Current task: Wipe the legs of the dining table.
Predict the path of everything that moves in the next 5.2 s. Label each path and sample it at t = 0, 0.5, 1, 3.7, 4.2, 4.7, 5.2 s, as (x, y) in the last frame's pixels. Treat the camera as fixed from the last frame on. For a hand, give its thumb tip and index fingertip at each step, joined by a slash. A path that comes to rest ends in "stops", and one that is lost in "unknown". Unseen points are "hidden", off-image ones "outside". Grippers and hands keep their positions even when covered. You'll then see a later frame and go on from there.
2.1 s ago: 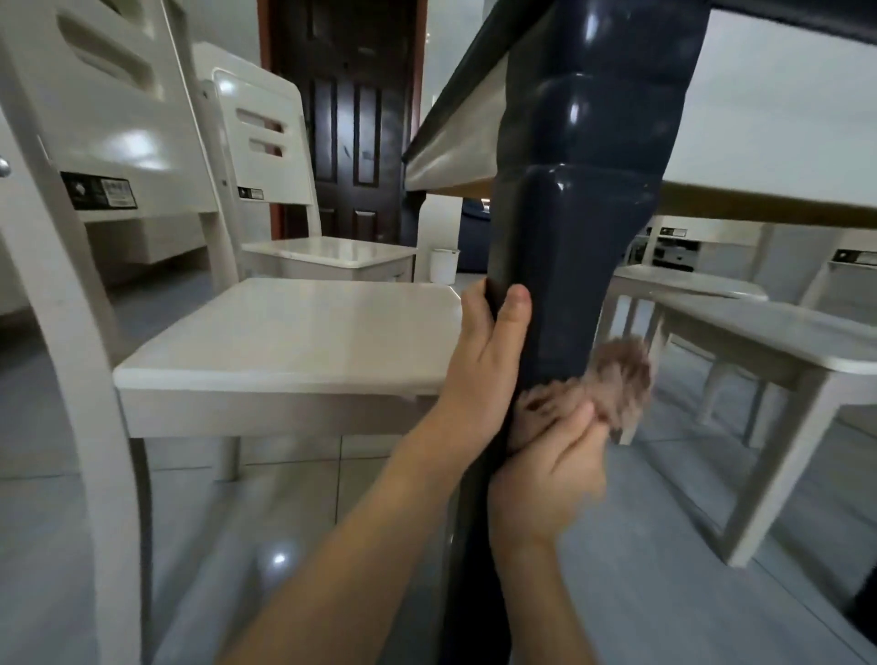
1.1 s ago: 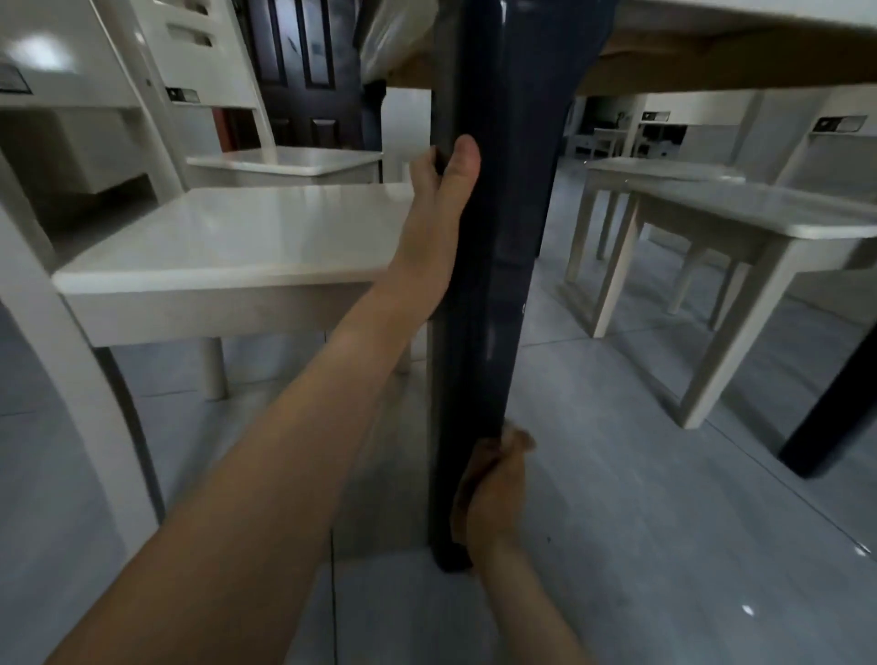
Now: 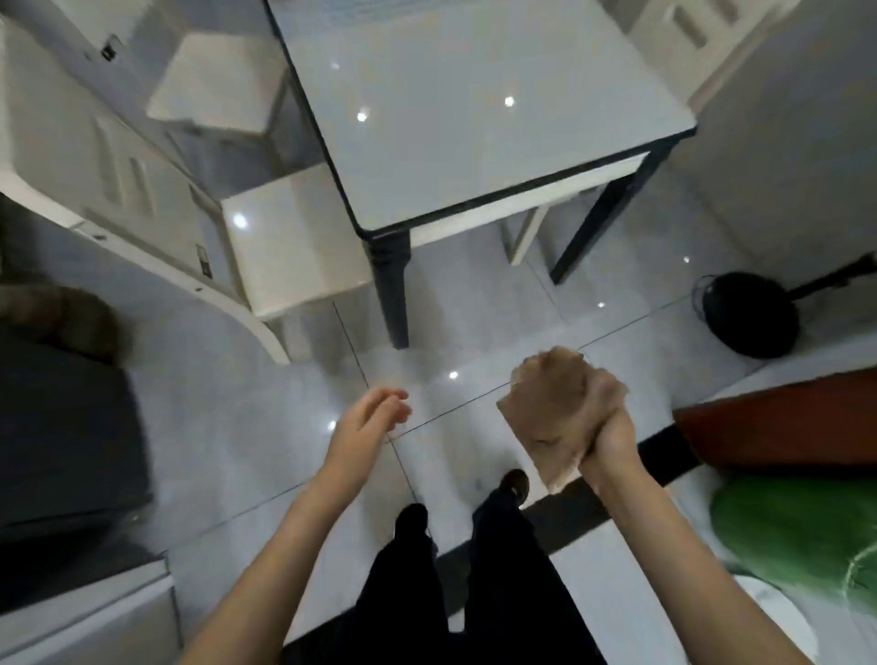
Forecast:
brown cleaning cloth: (559, 409) (771, 644) outside hidden hidden (645, 177) (652, 174)
left hand: (396, 404)/(411, 406) (475, 446)/(490, 459) (656, 417)/(666, 428) unknown
right hand: (595, 395)/(570, 392) (816, 640)/(772, 591) outside unknown

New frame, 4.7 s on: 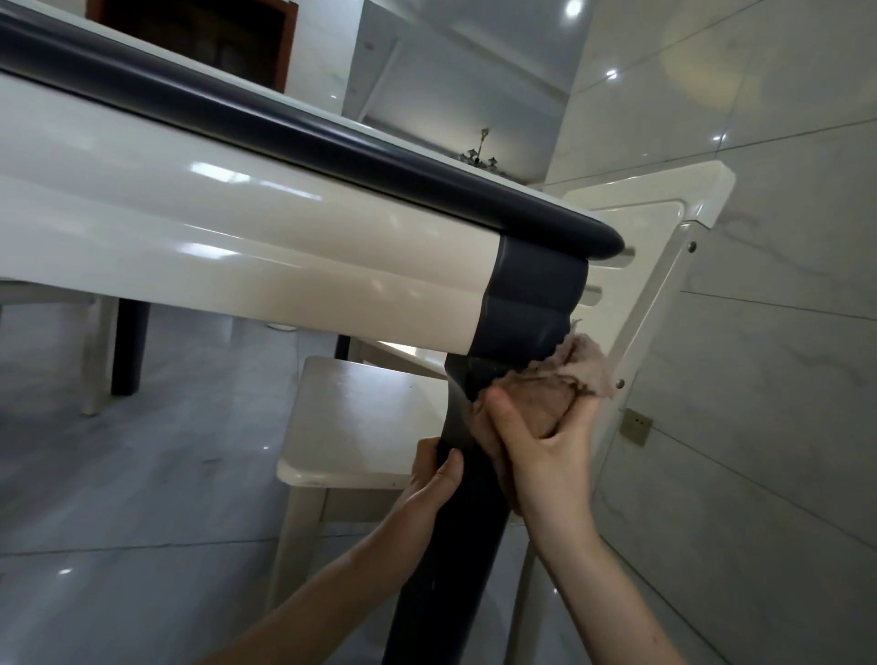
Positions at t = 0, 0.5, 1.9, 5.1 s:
brown cleaning cloth: (544, 395) (568, 395) outside outside
right hand: (495, 396)/(546, 359) (554, 376)/(555, 357) (455, 644)/(470, 590) outside

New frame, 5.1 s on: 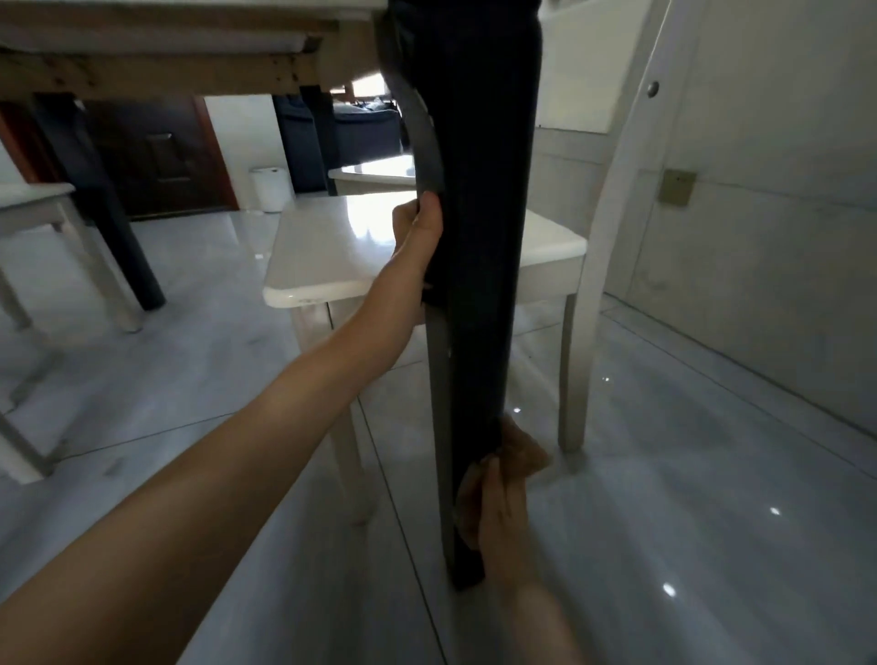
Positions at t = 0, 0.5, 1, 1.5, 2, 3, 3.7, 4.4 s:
brown cleaning cloth: (499, 473) (520, 391) (511, 498) hidden hidden hidden hidden hidden
left hand: (428, 199)/(456, 207) (420, 193)/(446, 203) (431, 306)/(438, 287) unknown
right hand: (482, 459)/(478, 449) (497, 387)/(485, 390) (509, 486)/(492, 477) unknown

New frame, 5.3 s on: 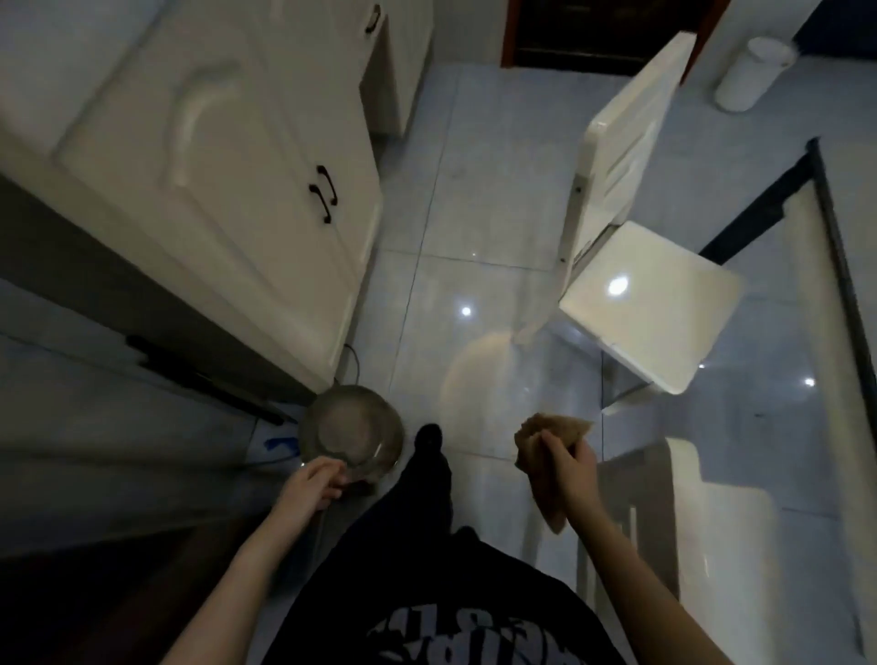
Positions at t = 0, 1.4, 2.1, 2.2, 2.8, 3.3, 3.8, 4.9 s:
brown cleaning cloth: (545, 459) (531, 70) (596, 48) (615, 32) (704, 9) (765, 32) outside outside
left hand: (333, 467)/(347, 472) (389, 72)/(396, 73) outside outside outside outside outside outside
right hand: (544, 434)/(540, 437) (538, 59)/(536, 62) (606, 38)/(603, 49) (624, 24)/(621, 32) (716, 1)/(711, 13) (783, 28)/(775, 41) outside outside

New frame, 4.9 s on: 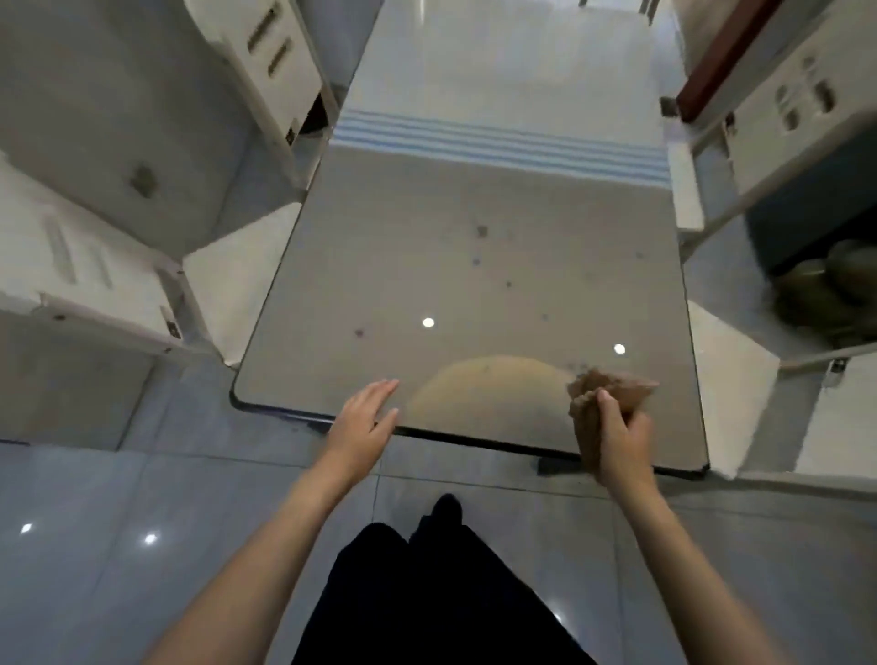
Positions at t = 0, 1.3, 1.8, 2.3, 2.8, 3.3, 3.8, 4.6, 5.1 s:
brown cleaning cloth: (600, 406) (558, 395) (521, 370) (586, 254) (638, 245) (628, 224) (535, 264) (614, 209) (508, 250)
left hand: (398, 408)/(395, 385) (459, 321)/(467, 298) stops
right hand: (601, 388)/(590, 394) (540, 416)/(540, 370) (496, 389)/(496, 352) (558, 252)/(574, 233) (610, 230)/(627, 229) (604, 216)/(613, 207) (520, 277)/(516, 257) (598, 210)/(610, 201) (487, 263)/(484, 244)

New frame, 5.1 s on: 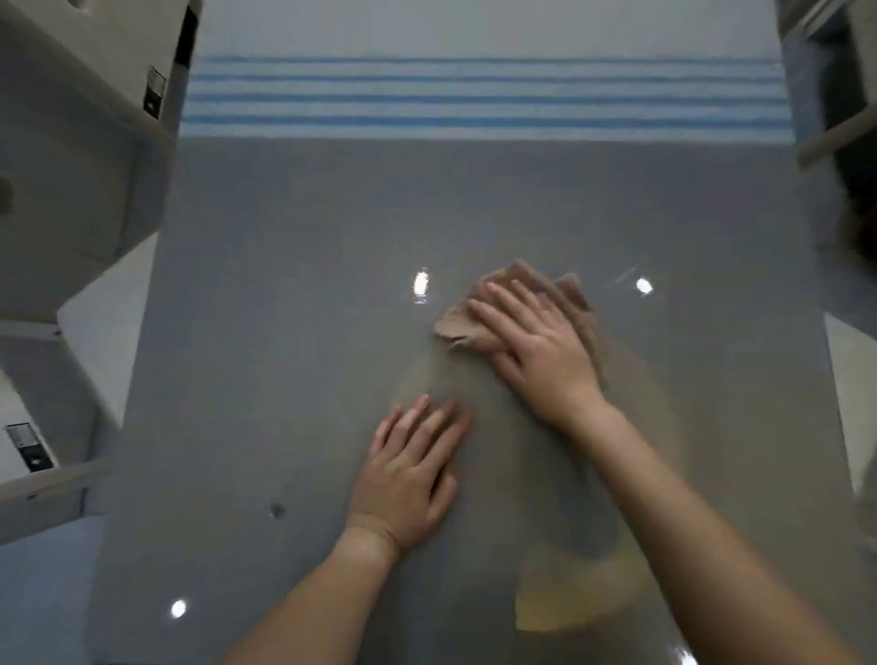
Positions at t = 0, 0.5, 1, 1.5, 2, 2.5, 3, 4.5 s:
brown cleaning cloth: (521, 315) (535, 542) (598, 529) (504, 597) (292, 516) (389, 252) (286, 347) (347, 620)
left hand: (449, 468)/(463, 412) (448, 472)/(463, 413) (447, 472)/(461, 415) (221, 481)/(230, 426) (169, 496)/(176, 441) (169, 493)/(178, 438) (176, 494)/(184, 437) (153, 520)/(172, 469)
right hand: (486, 346)/(478, 305) (486, 563)/(495, 501) (540, 526)/(572, 480) (465, 619)/(472, 554) (254, 552)/(247, 501) (330, 248)/(355, 220) (270, 393)/(242, 361) (319, 643)/(313, 594)

